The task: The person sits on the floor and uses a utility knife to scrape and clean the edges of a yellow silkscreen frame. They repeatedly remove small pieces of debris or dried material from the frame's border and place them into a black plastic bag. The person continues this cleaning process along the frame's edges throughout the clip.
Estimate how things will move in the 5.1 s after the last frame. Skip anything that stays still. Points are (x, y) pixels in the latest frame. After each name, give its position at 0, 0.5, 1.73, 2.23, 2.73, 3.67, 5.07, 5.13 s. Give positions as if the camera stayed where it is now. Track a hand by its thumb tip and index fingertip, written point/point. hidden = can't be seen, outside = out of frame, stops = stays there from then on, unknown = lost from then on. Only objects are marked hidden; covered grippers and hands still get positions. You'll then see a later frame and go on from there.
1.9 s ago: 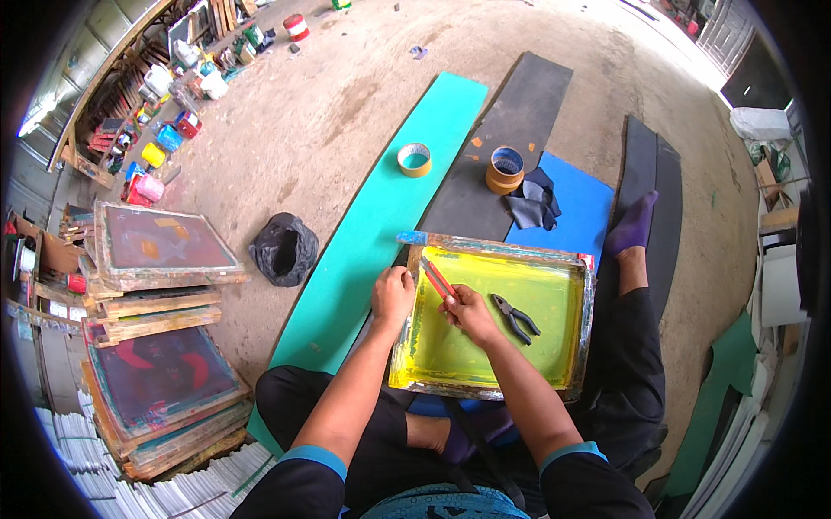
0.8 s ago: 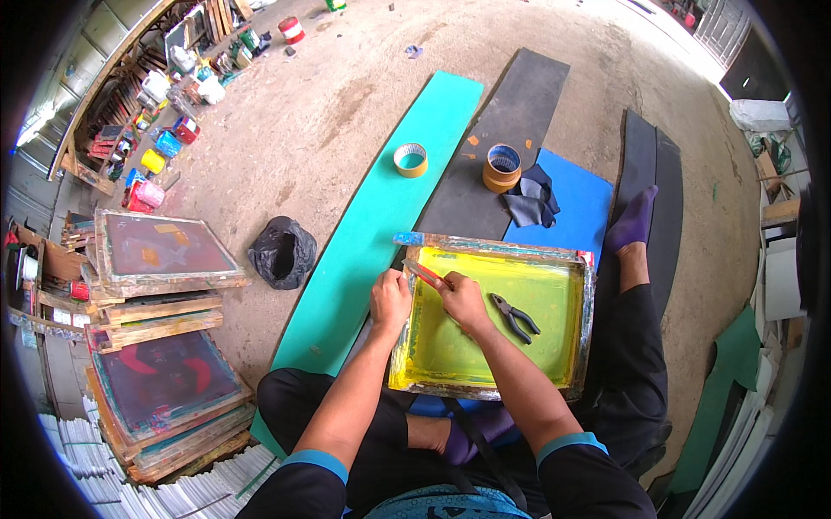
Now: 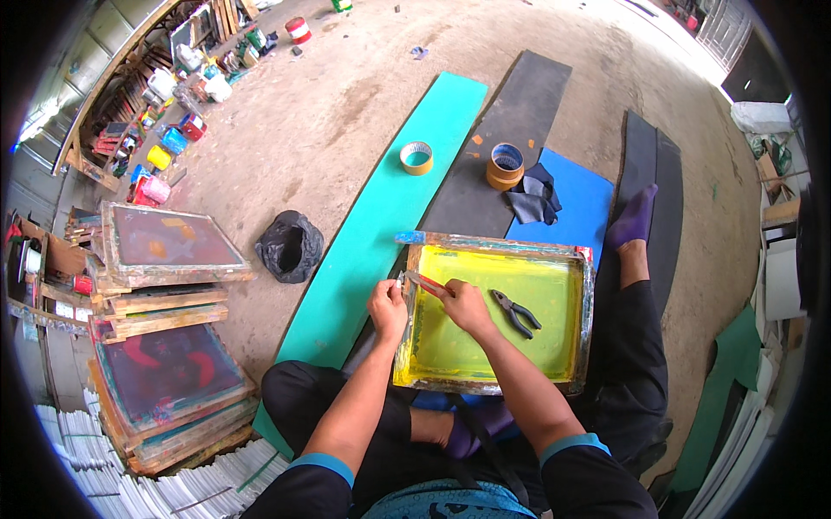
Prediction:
red utility knife: (430, 285) (448, 292) (452, 308) (450, 312) (451, 310) (442, 319) stops
left hand: (396, 283)/(394, 283) (394, 292)/(391, 294) (411, 324)/(404, 318) (405, 319)/(400, 319) (409, 316)/(401, 315) (410, 310)/(401, 311) (409, 331)/(400, 331) (408, 333)/(399, 333)
right hand: (439, 290)/(447, 294) (459, 300)/(463, 306) (461, 317)/(464, 326) (457, 320)/(458, 328) (456, 320)/(458, 324) (448, 328)/(451, 327) stops

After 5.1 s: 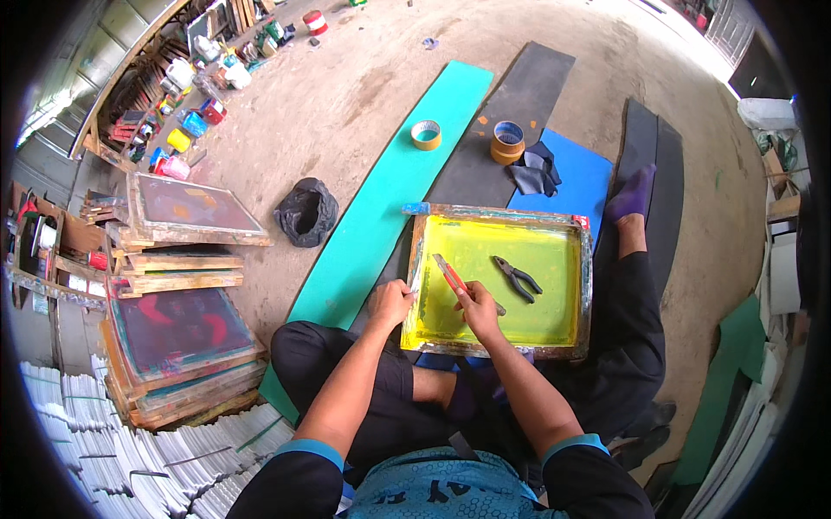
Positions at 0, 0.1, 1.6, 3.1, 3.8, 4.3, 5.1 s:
red utility knife: (452, 278) (450, 278) (457, 266) (437, 296) (424, 288) (415, 279) (408, 302)
left hand: (414, 292)/(406, 293) (413, 294)/(405, 295) (410, 266)/(404, 261) (415, 268)/(412, 268) (415, 263)/(411, 260) (417, 257)/(418, 249) (418, 255)/(418, 248)
right hand: (457, 287)/(458, 289) (456, 289)/(458, 291) (455, 286)/(464, 281) (446, 305)/(452, 299) (439, 301)/(432, 285) (426, 295)/(423, 280) (411, 322)/(416, 308)

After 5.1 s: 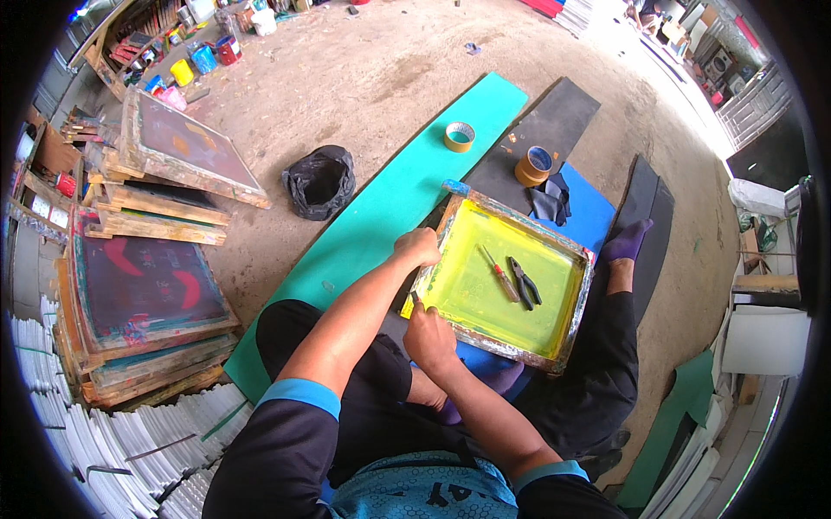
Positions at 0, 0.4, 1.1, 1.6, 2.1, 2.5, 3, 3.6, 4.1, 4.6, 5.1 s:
red utility knife: (417, 302) (432, 312) (458, 302) (474, 292) (409, 268) (386, 266) (403, 266) (396, 265) (396, 263) (395, 264) (377, 253)
long strip of used clear tape: hidden hidden hidden hidden hidden (426, 260) (426, 264) (482, 257) (510, 227) (546, 233) (437, 252)
left hand: (429, 256)/(427, 248) (431, 274)/(422, 262) (417, 270)/(413, 264) (425, 274)/(418, 277) (419, 276)/(418, 282) (392, 271)/(385, 279) (408, 268)/(396, 275) (403, 269)/(392, 276) (403, 270)/(393, 277) (402, 270)/(390, 277) (367, 238)/(389, 245)
right hand: (418, 323)/(422, 310) (443, 328)/(437, 305) (463, 315)/(464, 304) (473, 308)/(475, 298) (417, 295)/(417, 288) (408, 285)/(434, 282) (424, 283)/(433, 289) (494, 253)/(499, 259) (519, 217)/(520, 222) (564, 202)/(565, 207) (443, 256)/(440, 238)

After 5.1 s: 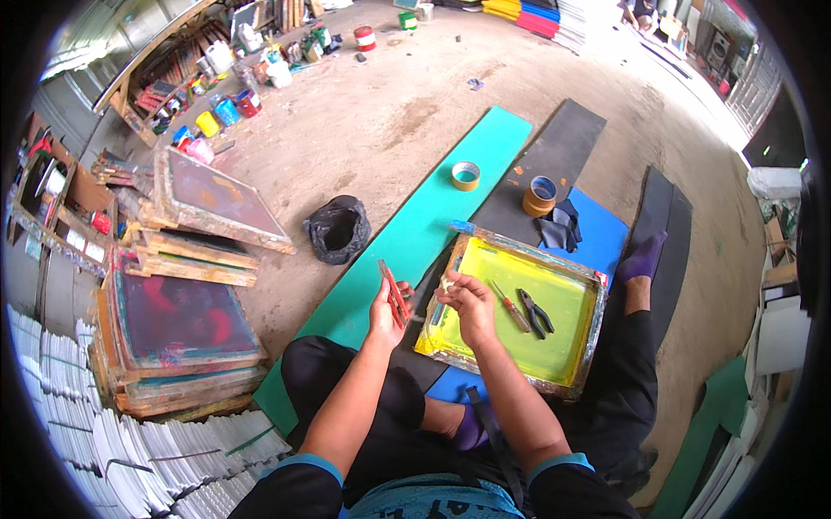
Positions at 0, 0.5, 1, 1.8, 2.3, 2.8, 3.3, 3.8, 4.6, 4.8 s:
red utility knife: (393, 292) (358, 288) (311, 252) (319, 247) (320, 246) (391, 269) (468, 338) (457, 344) (456, 327) (458, 324)
long strip of used clear tape: (444, 289) (371, 281) (345, 218) hidden hidden (338, 239) hidden hidden hidden hidden
left hand: (383, 279)/(404, 285) (345, 272)/(360, 271) (304, 240)/(322, 238) (322, 246)/(335, 253) (323, 245)/(334, 253) (387, 267)/(401, 274) (424, 338)/(426, 315) (428, 339)/(429, 324) (427, 344)/(418, 326) (427, 346)/(418, 327)
right hand: (451, 292)/(448, 275) (385, 288)/(385, 278) (355, 213)/(356, 211) (344, 237)/(337, 233) (339, 225)/(343, 222) (395, 285)/(397, 283) (475, 347)/(473, 347) (466, 352)/(462, 355) (472, 328)/(473, 325) (471, 322)/(471, 319)

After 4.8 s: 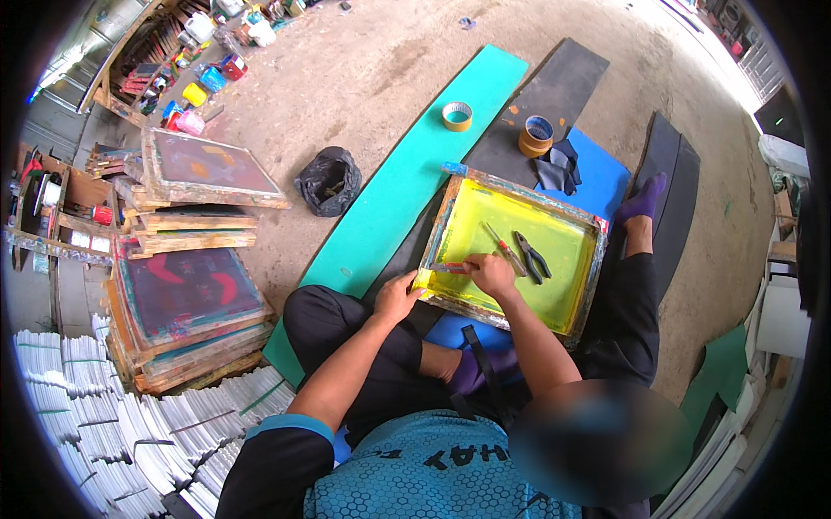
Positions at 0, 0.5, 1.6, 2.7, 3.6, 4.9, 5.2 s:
red utility knife: (453, 267) (447, 262) (448, 268) (460, 279) (461, 276) (457, 271) (421, 259)
small yellow tape scrap: (422, 280) (422, 280) (422, 280) (423, 288) (421, 287) (399, 288) (403, 273)
left hand: (423, 291)/(414, 272) (423, 292)/(415, 272) (422, 290)/(412, 270) (421, 279)/(424, 272) (417, 277)/(414, 274) (395, 280)/(392, 279) (395, 270)/(392, 268)
right hand: (466, 265)/(467, 262) (463, 256)/(462, 255) (462, 263)/(460, 263) (475, 282)/(470, 286) (474, 282)/(469, 286) (455, 287)/(466, 286) (411, 275)/(417, 274)

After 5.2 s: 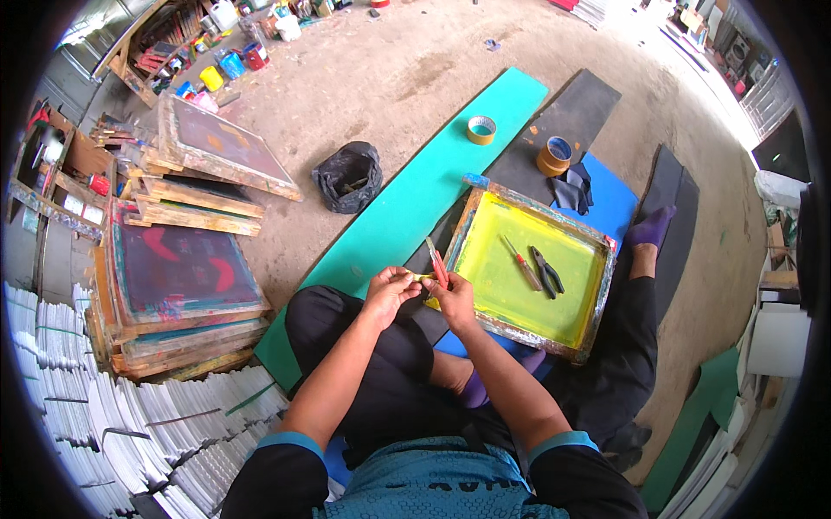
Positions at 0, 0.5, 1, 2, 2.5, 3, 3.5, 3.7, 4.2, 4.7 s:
red utility knife: (438, 265) (420, 252) (412, 254) (400, 242) (416, 239) (485, 264) (489, 282) stops
small yellow tape scrap: (419, 276) (406, 262) (405, 266) (388, 253) (355, 179) (338, 182) stops
left hand: (410, 273)/(407, 271) (399, 261)/(400, 263) (398, 255)/(405, 260) (379, 237)/(382, 241) (353, 181)/(350, 186) (405, 240)/(402, 237) (441, 295)/(438, 281) (442, 291)/(436, 283) (438, 292)/(430, 288) (436, 290)/(429, 289)
right hand: (427, 280)/(431, 280) (413, 267)/(418, 268) (408, 267)/(419, 267) (390, 253)/(392, 246) (402, 251)/(408, 245) (473, 276)/(480, 274) (480, 294)/(488, 288) stops

